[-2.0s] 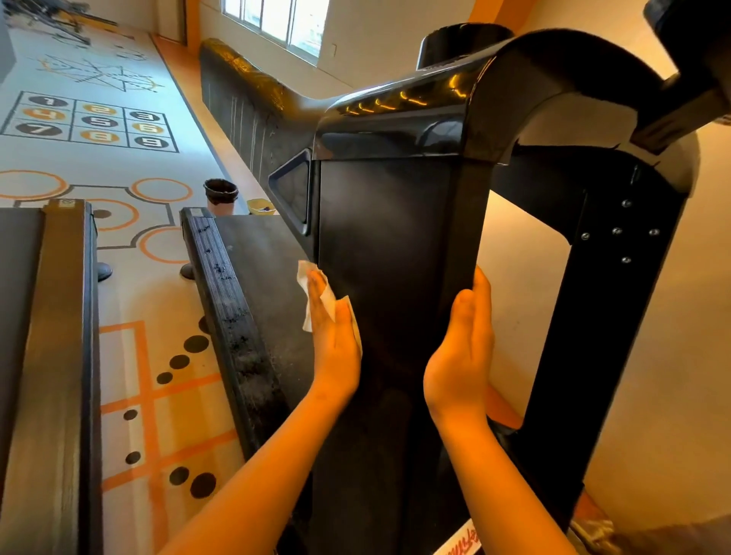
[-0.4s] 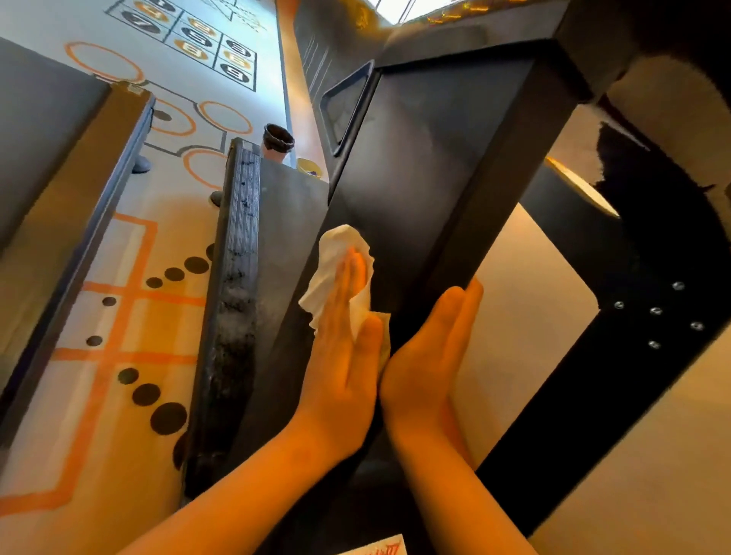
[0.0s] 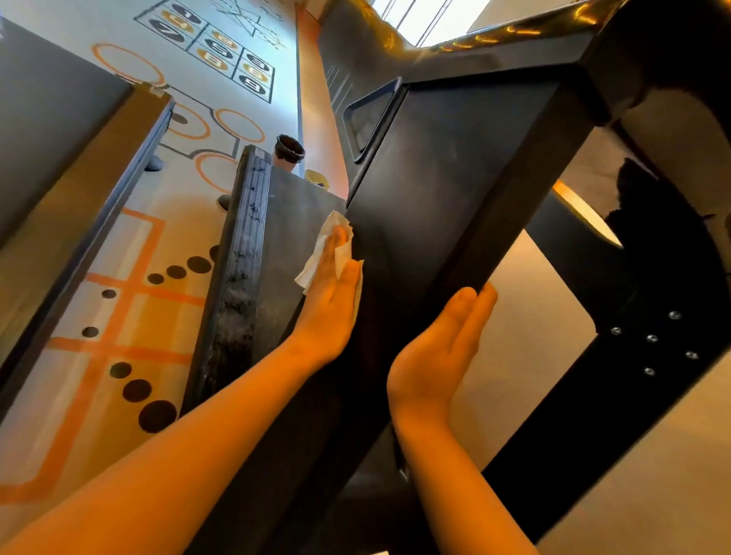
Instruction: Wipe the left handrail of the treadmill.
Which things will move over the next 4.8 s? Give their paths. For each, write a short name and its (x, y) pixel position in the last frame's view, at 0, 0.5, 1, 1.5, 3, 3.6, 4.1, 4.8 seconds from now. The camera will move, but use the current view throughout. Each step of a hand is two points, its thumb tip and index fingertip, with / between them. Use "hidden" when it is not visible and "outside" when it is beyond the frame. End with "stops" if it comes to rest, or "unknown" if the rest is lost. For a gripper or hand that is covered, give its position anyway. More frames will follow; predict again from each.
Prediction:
white cleaning wipe: (327, 257) (335, 321) (320, 264) (350, 225) (305, 294) (323, 292) (292, 317) (346, 240)
left hand: (359, 253)/(335, 223) (379, 343)/(354, 287) (337, 257)/(329, 245) (395, 233)/(372, 196) (321, 280)/(312, 271) (355, 300)/(335, 262) (309, 307)/(302, 295) (379, 261)/(362, 222)
right hand: (463, 299)/(484, 279) (458, 301)/(490, 281) (461, 301)/(488, 282) (461, 302)/(496, 282) (416, 367)/(446, 340) (421, 360)/(457, 337) (413, 375)/(442, 354) (415, 371)/(399, 352)

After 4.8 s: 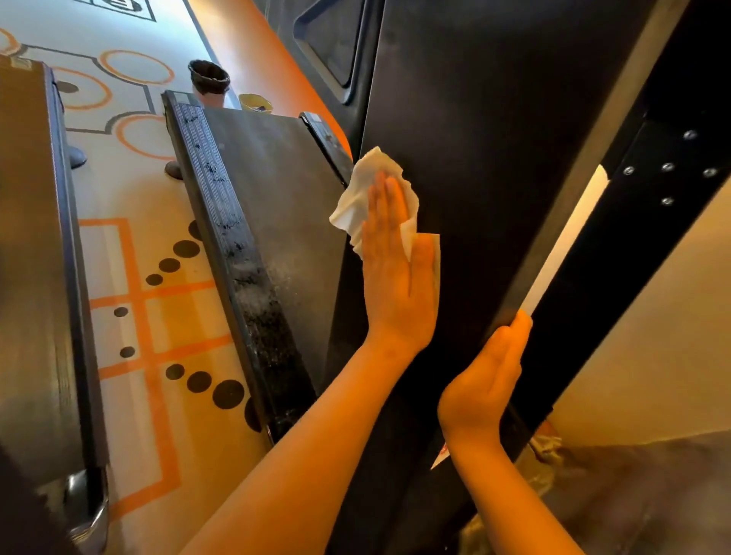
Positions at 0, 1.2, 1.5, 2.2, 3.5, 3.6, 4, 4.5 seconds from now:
white cleaning wipe: (379, 212) (374, 350) (361, 385) (382, 426) (335, 373) (326, 393) (326, 393) (333, 330)
left hand: (426, 225)/(386, 182) (426, 364)/(375, 327) (396, 398)/(353, 368) (424, 435)/(381, 402) (359, 382)/(329, 361) (352, 393)/(327, 378) (355, 382)/(322, 360) (350, 331)/(326, 306)
right hand: (503, 325)/(479, 312) (489, 336)/(510, 305) (466, 348)/(489, 321) (468, 382)/(459, 342) (418, 425)/(456, 376) (420, 425)/(459, 374) (419, 422)/(456, 375) (418, 419)/(452, 384)

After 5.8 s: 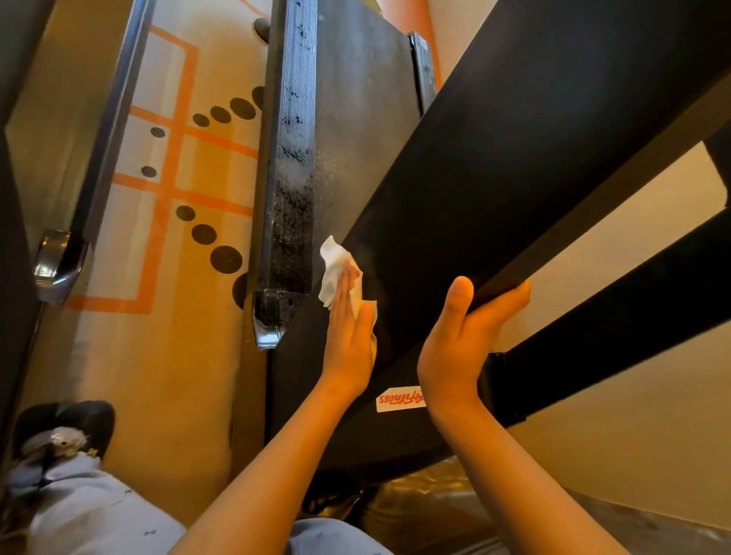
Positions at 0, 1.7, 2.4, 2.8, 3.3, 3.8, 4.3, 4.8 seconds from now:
white cleaning wipe: (342, 284) (283, 426) (334, 282) (287, 335) (345, 231) (331, 261) (324, 255) (349, 229)
left hand: (374, 299)/(351, 271) (295, 411)/(289, 407) (354, 292)/(335, 264) (308, 336)/(290, 325) (371, 242)/(359, 209) (336, 268)/(335, 251) (355, 265)/(338, 237) (365, 236)/(354, 208)
right hand: (469, 269)/(525, 268) (424, 296)/(418, 280) (408, 287)/(390, 277) (414, 286)/(395, 277) (416, 288)/(393, 274) (417, 287)/(397, 276) (409, 287)/(389, 282) (406, 282)/(392, 279)

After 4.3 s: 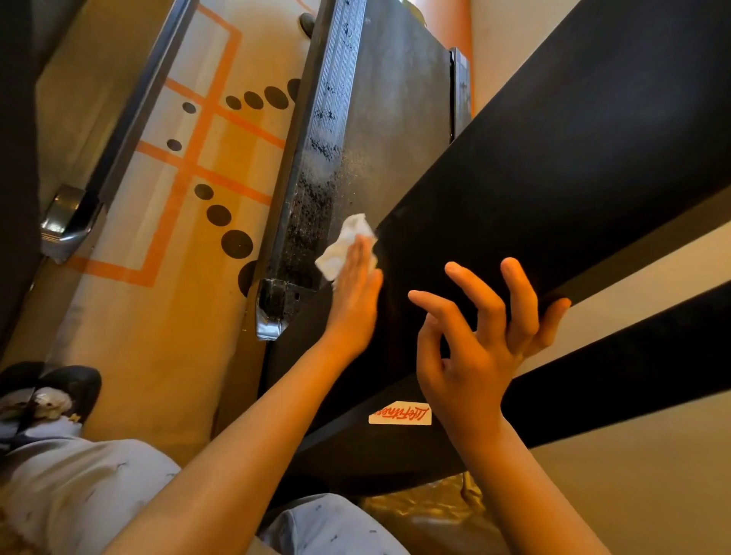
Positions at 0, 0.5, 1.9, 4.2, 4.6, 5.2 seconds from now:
white cleaning wipe: (346, 249) (376, 226) (310, 299) hidden (267, 396) (267, 418)
left hand: (378, 264)/(363, 233) (394, 235)/(384, 205) (322, 295)/(312, 276) unknown
right hand: (441, 294)/(418, 285) (437, 288)/(423, 283) (376, 314)/(369, 318) (367, 325)/(361, 330) (366, 327)/(360, 332) (337, 397)/(333, 400)

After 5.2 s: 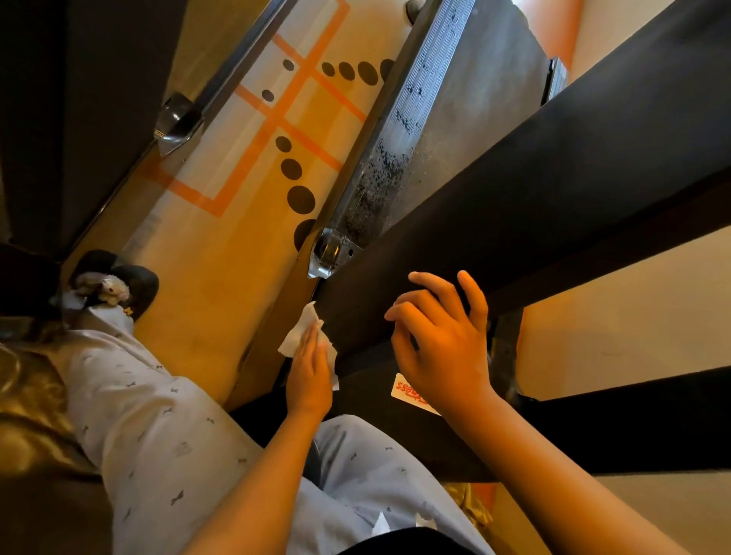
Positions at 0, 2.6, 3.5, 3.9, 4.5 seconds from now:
white cleaning wipe: (308, 341) (519, 210) outside hidden hidden
left hand: (321, 338)/(316, 323) (528, 275)/(530, 205) outside unknown
right hand: (399, 312)/(391, 317) (596, 316)/(575, 300) outside unknown

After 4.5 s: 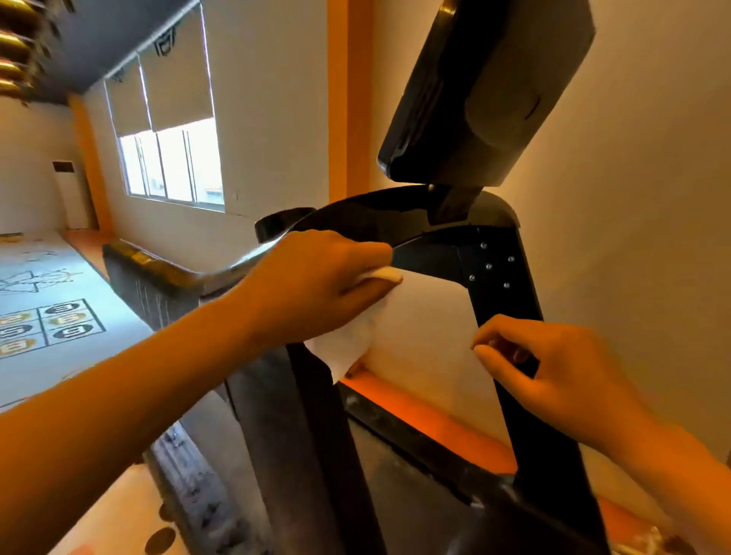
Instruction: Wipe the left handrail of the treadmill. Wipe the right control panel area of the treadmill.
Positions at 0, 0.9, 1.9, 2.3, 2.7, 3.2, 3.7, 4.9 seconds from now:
white cleaning wipe: (346, 332) (302, 204) (273, 192) (248, 190) (176, 244) (199, 297) (197, 288) (200, 301)
left hand: (396, 275)/(374, 285) (325, 161)/(331, 173) (268, 184)/(289, 170) (246, 163)/(261, 178) (179, 219)/(194, 212) (220, 257)/(227, 261) (221, 274)/(224, 270) (182, 268)/(201, 292)
right hand: (470, 344)/(470, 353) (329, 174)/(342, 187) (269, 176)/(284, 179) (234, 183)/(268, 181) (178, 228)/(187, 236) (189, 311)/(181, 310) (173, 267)/(199, 270) (214, 267)/(247, 255)

